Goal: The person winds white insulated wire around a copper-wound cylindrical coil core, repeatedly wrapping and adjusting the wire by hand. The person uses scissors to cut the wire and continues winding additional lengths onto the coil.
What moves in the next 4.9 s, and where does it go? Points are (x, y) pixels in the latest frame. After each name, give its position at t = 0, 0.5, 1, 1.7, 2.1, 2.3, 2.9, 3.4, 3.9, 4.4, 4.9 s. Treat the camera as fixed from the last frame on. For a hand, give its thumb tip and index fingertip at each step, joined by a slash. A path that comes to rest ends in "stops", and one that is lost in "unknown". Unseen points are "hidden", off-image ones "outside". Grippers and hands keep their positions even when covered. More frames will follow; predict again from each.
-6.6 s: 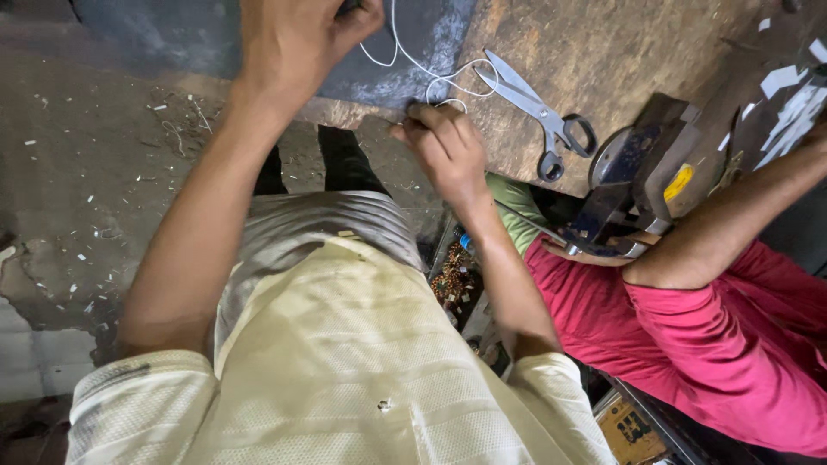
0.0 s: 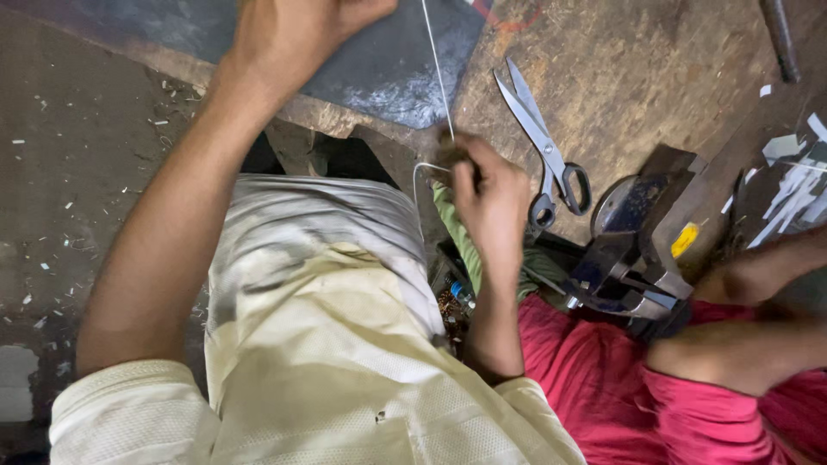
white binding wire: (443, 97) (445, 95) (448, 92) (432, 84) (436, 81) (439, 79) (447, 87) (419, 47) (443, 55) (457, 28) (445, 94)

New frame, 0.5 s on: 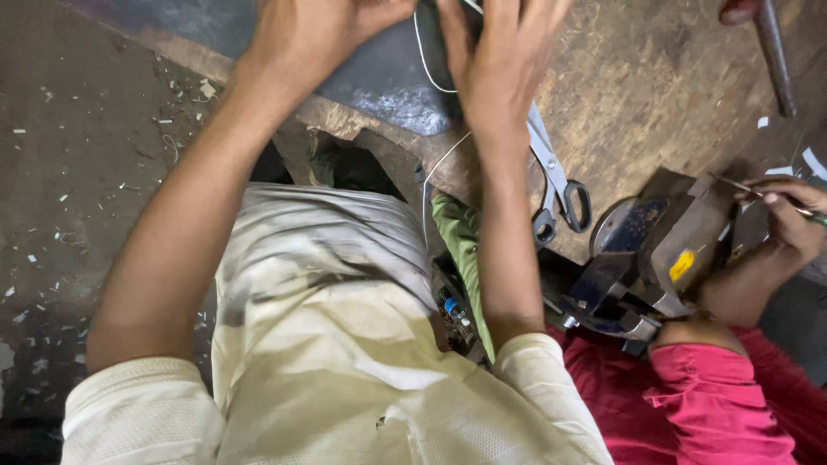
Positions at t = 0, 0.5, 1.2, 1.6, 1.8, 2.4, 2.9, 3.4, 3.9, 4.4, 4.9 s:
white binding wire: (461, 102) (465, 99) (450, 90) (455, 87) (457, 86) (464, 95) (438, 54) (462, 64) (476, 39) (461, 101) (469, 79)

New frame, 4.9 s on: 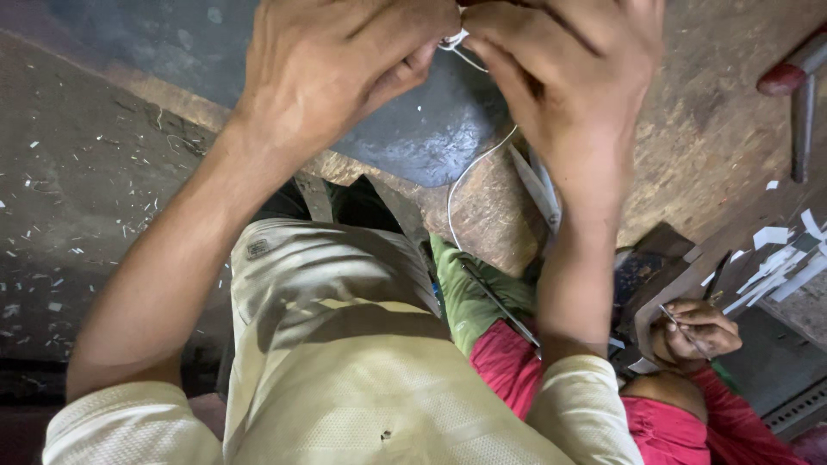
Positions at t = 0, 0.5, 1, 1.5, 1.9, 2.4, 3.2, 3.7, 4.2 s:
copper-wound coil core with sleeved leads: (463, 8) (462, 6) (434, 10) (453, 3) outside outside outside outside outside
white binding wire: (483, 155) (492, 149) (495, 145) (499, 144) (469, 165) (435, 128) (462, 116) (453, 109) (500, 88)
left hand: (407, 49)/(432, 26) (404, 61)/(433, 35) (413, 47)/(424, 20) (409, 45)/(427, 25) (408, 47)/(420, 22) (402, 43)/(419, 25) (396, 42)/(409, 22) stops
right hand: (484, 62)/(489, 33) (498, 57)/(499, 28) (478, 55)/(481, 23) (474, 51)/(479, 26) (466, 64)/(512, 39) (455, 118)/(450, 101) (467, 121)/(466, 167) (501, 68)/(468, 94) (467, 62)/(479, 36)

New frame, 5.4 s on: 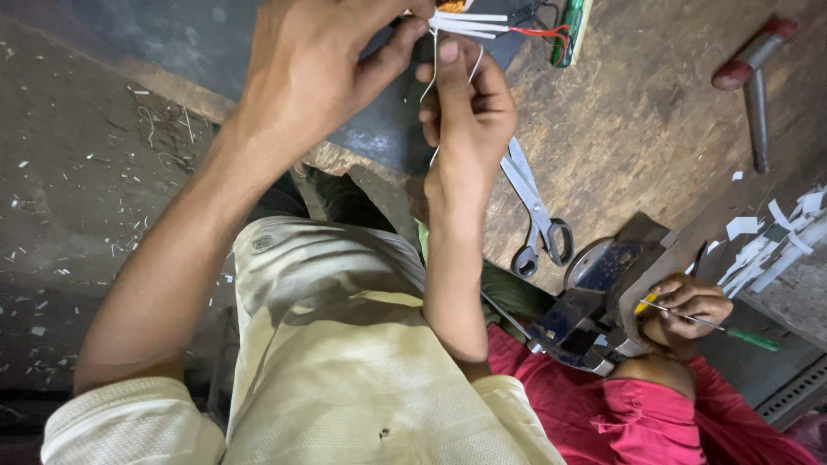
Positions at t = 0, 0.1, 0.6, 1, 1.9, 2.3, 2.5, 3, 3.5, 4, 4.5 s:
copper-wound coil core with sleeved leads: (448, 6) (446, 9) (449, 6) (448, 3) (441, 5) (467, 4) (479, 3) outside outside outside outside
white binding wire: (434, 80) (473, 69) (480, 68) (473, 78) (481, 61) (489, 63) (490, 68) (481, 72) (458, 60) (494, 50) (450, 59)
right hand: (448, 54)/(443, 48) (452, 47)/(449, 41) (444, 42)/(445, 49) (436, 58)/(438, 53) (444, 24)/(459, 79) (455, 28)/(470, 82) (457, 30)/(473, 81) (457, 46)/(467, 19) (448, 83)/(463, 25) (490, 82)/(491, 41) (454, 84)/(457, 18)

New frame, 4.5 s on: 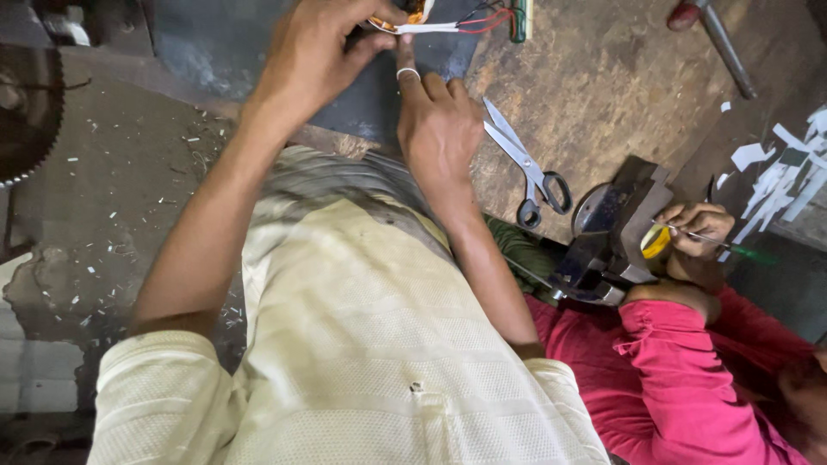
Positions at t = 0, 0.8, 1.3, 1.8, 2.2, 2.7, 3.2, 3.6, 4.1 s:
copper-wound coil core with sleeved leads: (408, 10) (398, 17) (399, 6) (403, 1) outside outside outside outside (390, 2)
white binding wire: (408, 71) (451, 126) (479, 142) (472, 145) (473, 145) (472, 142) (472, 142) (472, 142) (464, 186)
left hand: (386, 42)/(393, 20) (384, 44)/(388, 24) (381, 40)/(377, 26) (382, 47)/(377, 28) (382, 50)/(382, 30) (383, 51)/(383, 39) (381, 50)/(381, 36) (379, 45)/(380, 29) (374, 42)/(372, 18)
right hand: (418, 89)/(405, 40) (493, 87)/(507, 55) (413, 43)/(408, 28) (407, 48)/(415, 26) (412, 49)/(414, 21) (411, 45)/(421, 19) (412, 46)/(416, 34) (406, 42)/(418, 34) (400, 48)/(422, 25)

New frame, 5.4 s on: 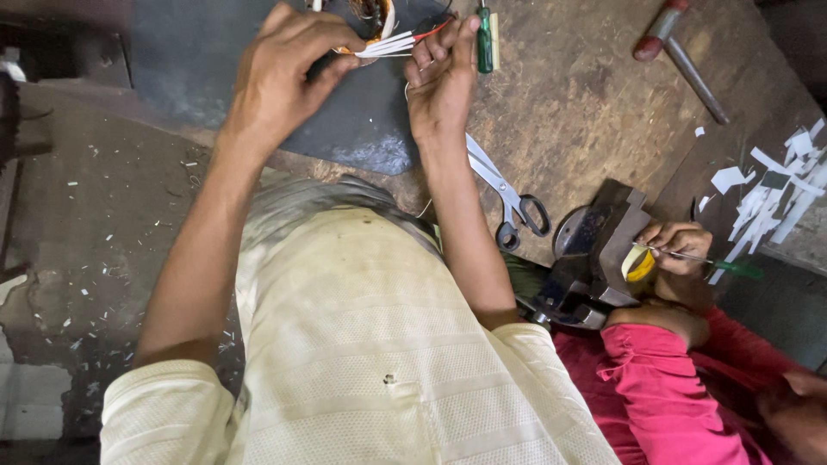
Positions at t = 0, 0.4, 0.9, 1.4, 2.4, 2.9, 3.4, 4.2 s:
copper-wound coil core with sleeved leads: (359, 17) (350, 3) outside (382, 13) (392, 21) (396, 25) (396, 33) (391, 43)
white binding wire: (408, 90) (416, 65) (391, 43) (435, 171) (501, 293) (503, 263) (458, 147) (446, 157)
left hand: (346, 67)/(348, 47) (347, 59)/(345, 36) (348, 59)/(349, 37) (362, 65)/(367, 48) unknown
right hand: (479, 21)/(449, 45) (397, 61)/(403, 26) (372, 55)/(381, 24) (504, 271)/(504, 265) (644, 457)/(642, 453) (664, 396)/(654, 386) (555, 269)/(542, 279) (522, 234)/(521, 243)

